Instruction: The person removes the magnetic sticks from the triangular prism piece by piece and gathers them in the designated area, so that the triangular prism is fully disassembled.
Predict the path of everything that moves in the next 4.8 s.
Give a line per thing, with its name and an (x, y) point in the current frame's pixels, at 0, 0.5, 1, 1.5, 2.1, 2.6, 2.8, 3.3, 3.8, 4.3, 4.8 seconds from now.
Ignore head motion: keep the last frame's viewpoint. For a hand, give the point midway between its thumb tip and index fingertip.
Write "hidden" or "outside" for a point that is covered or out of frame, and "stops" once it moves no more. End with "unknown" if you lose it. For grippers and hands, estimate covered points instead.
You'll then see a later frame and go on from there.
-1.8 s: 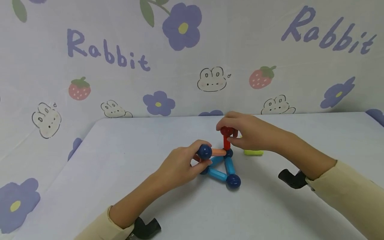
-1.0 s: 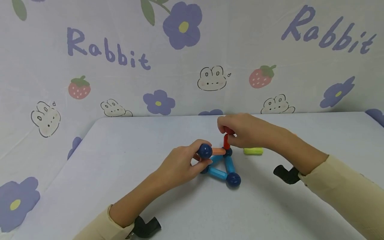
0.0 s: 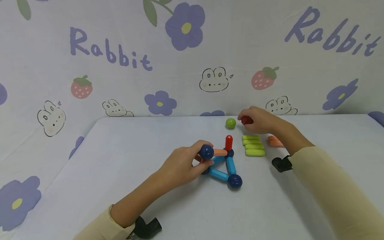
red magnetic stick: (229, 143) (229, 143) (229, 143) (229, 143) (229, 143) (237, 145) (236, 146) (231, 142) (250, 158) (254, 158) (255, 157)
right hand: (240, 123) (239, 124) (238, 124) (240, 123) (228, 135) (231, 148) (231, 150) (228, 146) (242, 159) (249, 159) (246, 156)

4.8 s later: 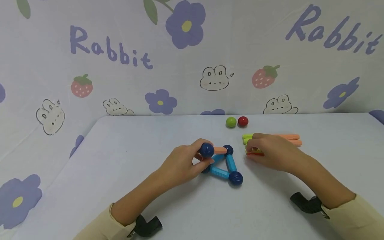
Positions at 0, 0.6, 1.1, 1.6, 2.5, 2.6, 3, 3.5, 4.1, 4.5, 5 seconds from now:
dark blue magnetic ball: (206, 150) (207, 150) (207, 150) (210, 136) (222, 117) (221, 117) (219, 120) stops
long orange magnetic stick: (220, 151) (220, 151) (220, 151) (213, 153) (216, 152) (216, 151) (217, 152) (216, 152) (216, 152) (217, 152) (220, 142)
right hand: (246, 154) (206, 152) (205, 151) (208, 138) (219, 119) (219, 119) (219, 122) (220, 123) (216, 120) (222, 150) (219, 149)

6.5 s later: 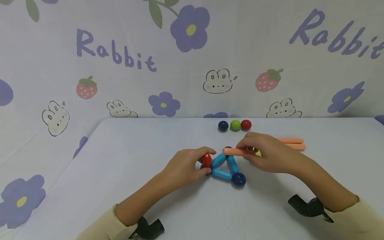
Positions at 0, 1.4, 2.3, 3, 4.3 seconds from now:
long orange magnetic stick: (238, 152) (287, 152) (286, 151) (294, 151) (294, 151)
red magnetic stick: (207, 161) (207, 161) (207, 161) (207, 164) (258, 164)
left hand: (215, 158) (215, 159) (213, 160) (211, 167) (212, 165)
right hand: (239, 152) (283, 150) (276, 150) (208, 163) (251, 165)

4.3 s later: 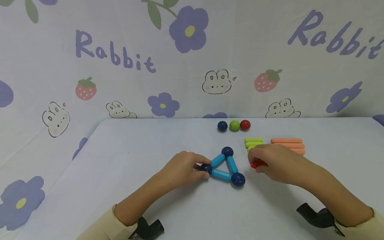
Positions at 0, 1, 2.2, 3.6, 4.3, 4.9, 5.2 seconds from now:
dark blue magnetic ball: (238, 179) (238, 179) (238, 179) (240, 149) (210, 124) stops
right hand: (250, 165) (258, 166) (232, 177) (235, 150) (210, 126) stops

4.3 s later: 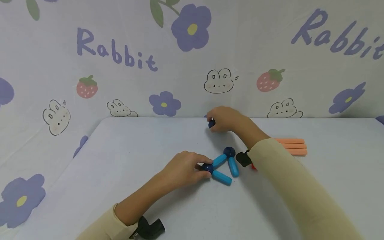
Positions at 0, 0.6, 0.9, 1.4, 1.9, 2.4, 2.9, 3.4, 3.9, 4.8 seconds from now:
light blue magnetic stick: (233, 167) (233, 167) (233, 167) (233, 167) (233, 167) (227, 169) (235, 175) (257, 174) (260, 173) (262, 174)
right hand: (212, 126) (211, 126) (212, 126) (211, 122) (233, 154) (227, 167) (235, 172) (257, 173) (259, 170) (225, 155)

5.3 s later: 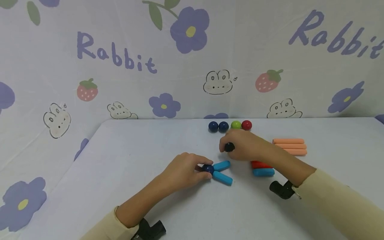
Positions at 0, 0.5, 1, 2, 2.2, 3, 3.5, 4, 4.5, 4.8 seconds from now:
dark blue magnetic ball: (229, 147) (214, 130) (203, 126) (205, 129) stops
light blue magnetic stick: (223, 178) (223, 178) (223, 178) (223, 178) (223, 178) (218, 176) (221, 185) (239, 188) (253, 188) (260, 185)
right hand: (225, 151) (213, 134) (203, 126) (203, 128) (206, 128) (221, 173) (219, 182) (235, 186) (249, 188) (257, 186)

